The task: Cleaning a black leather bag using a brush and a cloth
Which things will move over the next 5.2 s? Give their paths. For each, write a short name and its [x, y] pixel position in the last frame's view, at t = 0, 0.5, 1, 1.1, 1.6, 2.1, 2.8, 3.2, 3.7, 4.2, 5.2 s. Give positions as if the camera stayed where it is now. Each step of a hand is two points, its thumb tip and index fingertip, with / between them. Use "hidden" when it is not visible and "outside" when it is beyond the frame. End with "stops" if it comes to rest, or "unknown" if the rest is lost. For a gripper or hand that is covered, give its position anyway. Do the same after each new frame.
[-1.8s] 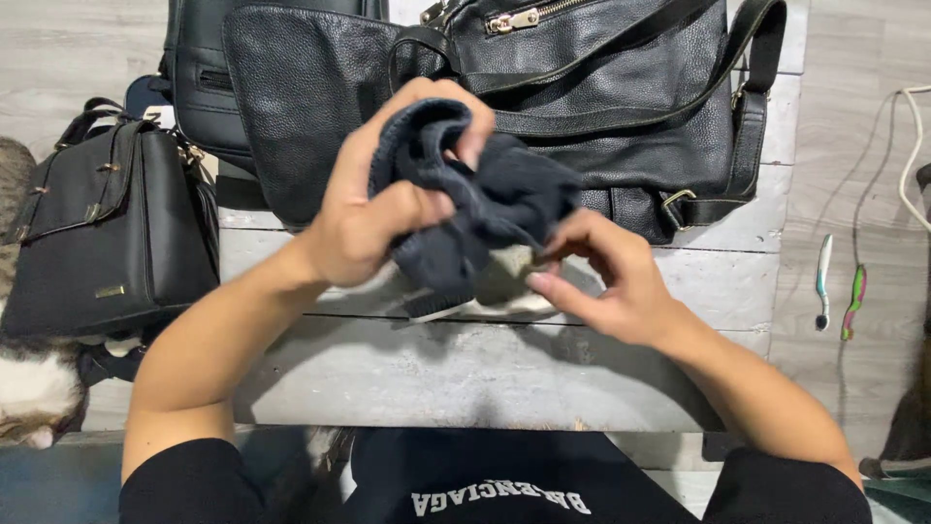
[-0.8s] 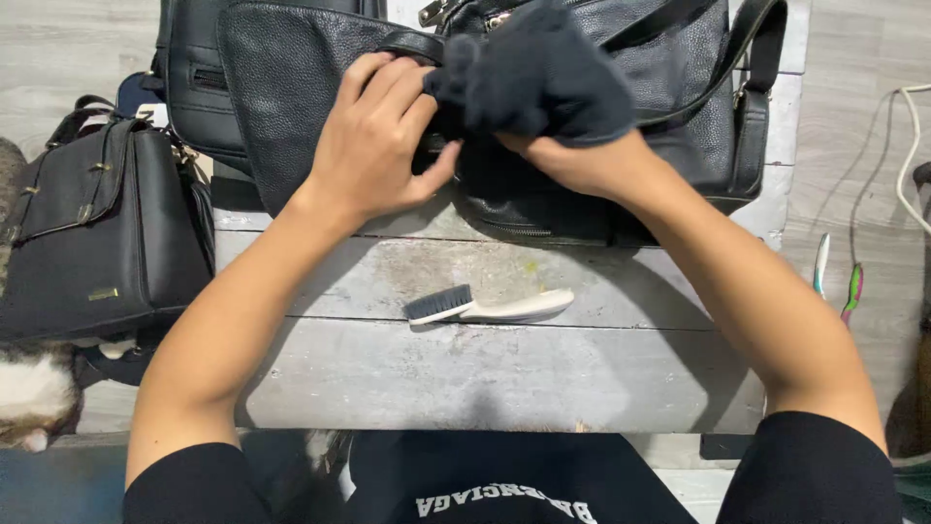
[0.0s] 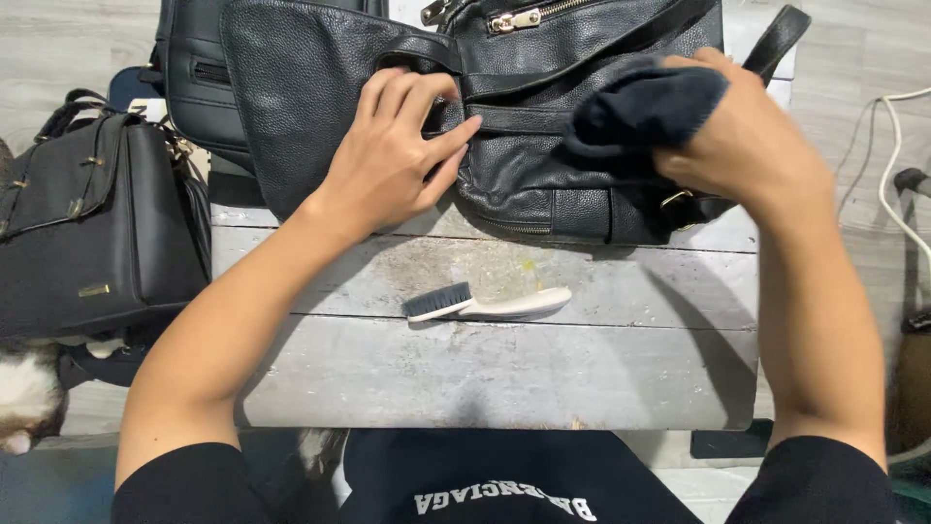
dark navy cloth: [644, 112] [572, 135] [701, 119] [712, 112] [571, 131] [733, 101] [794, 63] [854, 59] [827, 98] [834, 105] [550, 183]
black pebbled leather backpack: [538, 124] [541, 122] [544, 123] [545, 122] [549, 124] [545, 123] [545, 125] [546, 125] [553, 128] [566, 127] [557, 120]
left hand: [463, 143]/[477, 120] [465, 141]/[472, 127] [465, 139]/[472, 128] [465, 143]/[472, 128] [468, 139]/[472, 127] [466, 139]/[473, 127] [468, 142]/[475, 126] [470, 138]/[474, 126] [559, 126]/[577, 111] [562, 93]/[567, 98] [477, 182]/[466, 173]
right hand: [668, 142]/[646, 99] [612, 153]/[584, 110] [736, 156]/[731, 106] [742, 139]/[738, 85] [609, 158]/[601, 107] [771, 132]/[761, 83] [817, 83]/[837, 41] [917, 40]/[881, 34] [879, 65]/[872, 91] [883, 79]/[884, 106] [528, 211]/[508, 154]

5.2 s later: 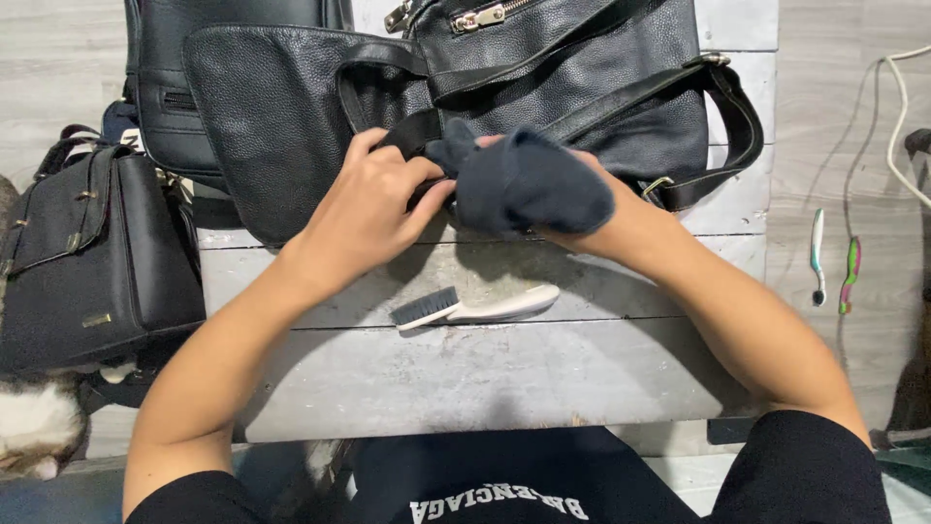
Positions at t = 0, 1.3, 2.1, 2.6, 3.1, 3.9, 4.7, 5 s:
dark navy cloth: [524, 182] [587, 126] [740, 96] [807, 113] [764, 91] [730, 123] [714, 132] [721, 132]
left hand: [448, 188]/[437, 178] [435, 182]/[427, 181] [420, 183]/[401, 195] [412, 159]/[407, 154] [198, 42]/[192, 104] [427, 123]/[421, 120] [432, 208]/[405, 180] [478, 191]/[491, 144]
right hand: [504, 212]/[479, 155] [627, 139]/[612, 113] [832, 41]/[784, 58] [813, 78]/[821, 55] [670, 102]/[728, 124] [639, 174]/[665, 152] [639, 188]/[663, 157] [647, 187]/[656, 160]

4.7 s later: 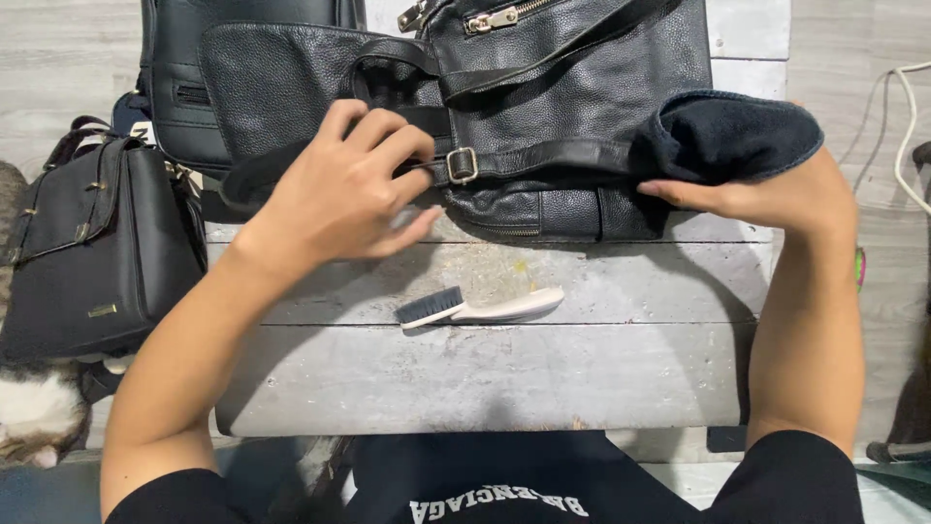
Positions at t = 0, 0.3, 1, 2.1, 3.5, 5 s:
dark navy cloth: [724, 140] [732, 140] [711, 171] [780, 118] [783, 82] [717, 117]
black pebbled leather backpack: [524, 125] [525, 123] [525, 125] [527, 125] [529, 138] [499, 123]
left hand: [441, 207]/[415, 179] [487, 191]/[501, 145] [454, 183]/[463, 144] [473, 224]/[476, 183] [656, 59]/[625, 20] [422, 201]/[404, 185]
right hand: [648, 194]/[673, 163] [655, 193]/[665, 166] [658, 218]/[664, 189] [855, 31]/[796, 37] [749, 59]/[746, 50] [671, 104]/[701, 61]

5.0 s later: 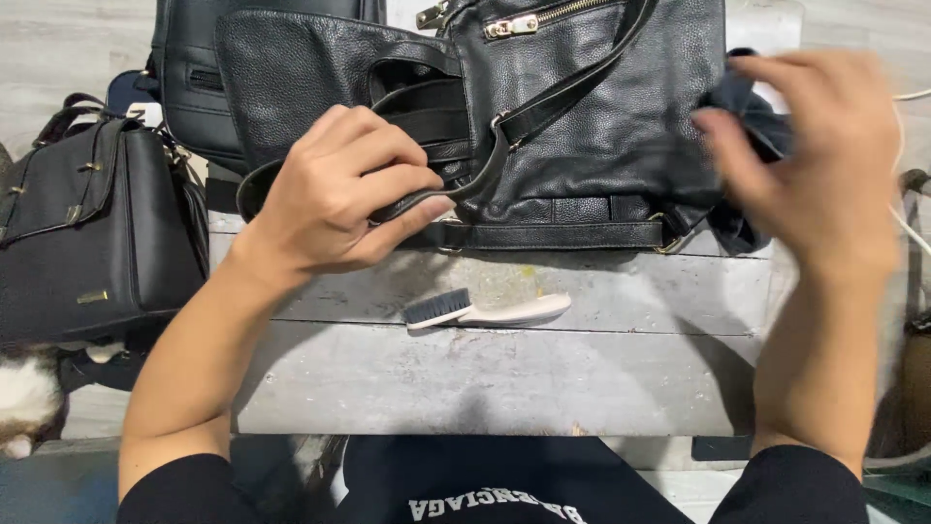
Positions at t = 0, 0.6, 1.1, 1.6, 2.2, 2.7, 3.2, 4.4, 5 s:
dark navy cloth: [749, 138] [762, 159] stops
left hand: [453, 204]/[434, 187] [421, 206]/[413, 181] [365, 131]/[404, 97] [427, 142]/[442, 110] [422, 125]/[449, 94] [468, 149]/[447, 167] [453, 113]/[443, 133] [488, 183]/[454, 188] [286, 116]/[248, 148]
right hand: [694, 122]/[728, 82] [670, 27]/[674, 17] unknown

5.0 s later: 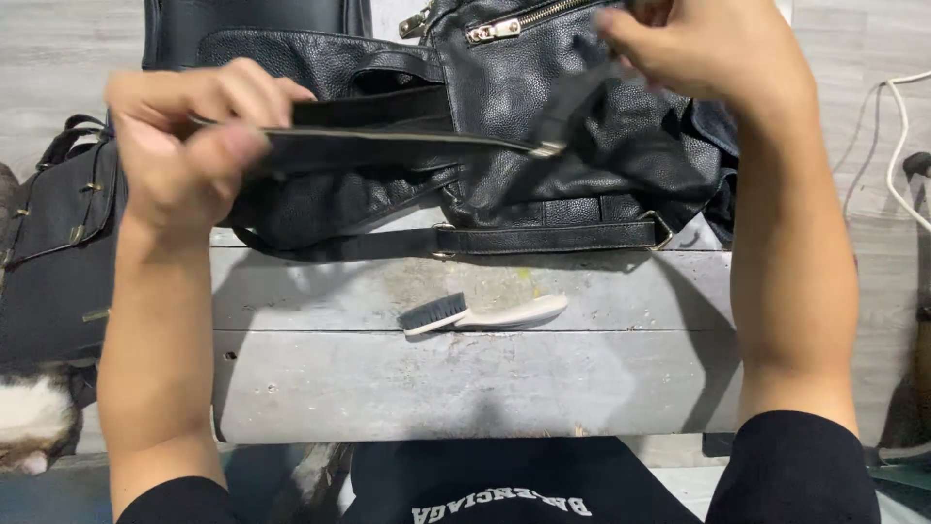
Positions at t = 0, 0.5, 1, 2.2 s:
left hand: [269, 134]/[234, 167] [205, 65]/[159, 106] [309, 102]/[264, 32] [474, 128]/[444, 138]

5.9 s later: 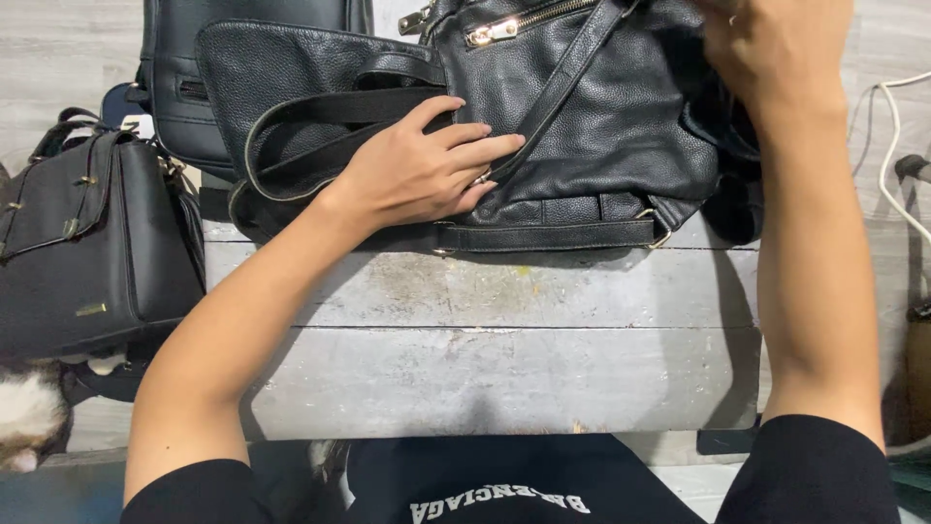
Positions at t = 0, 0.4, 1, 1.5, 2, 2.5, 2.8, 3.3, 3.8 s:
white-handled cleaning brush: hidden [714, 16] [628, 55] [605, 99] [586, 106] [561, 148] [577, 121] [546, 161] [538, 156]
left hand: [490, 185]/[487, 163] [491, 184]/[488, 158] [483, 155]/[484, 148] [479, 157]/[486, 150] [479, 159]/[492, 148] [478, 167]/[491, 155] [480, 171]/[487, 157] [487, 176]/[478, 170] [477, 172]/[465, 185]
right hand: [678, 8]/[694, 5] [676, 20]/[712, 34] [641, 76]/[619, 36] [632, 102]/[601, 61] [606, 133]/[574, 85] [562, 174]/[555, 119] [570, 148]/[567, 106] [554, 173]/[538, 141] [552, 168]/[545, 130]

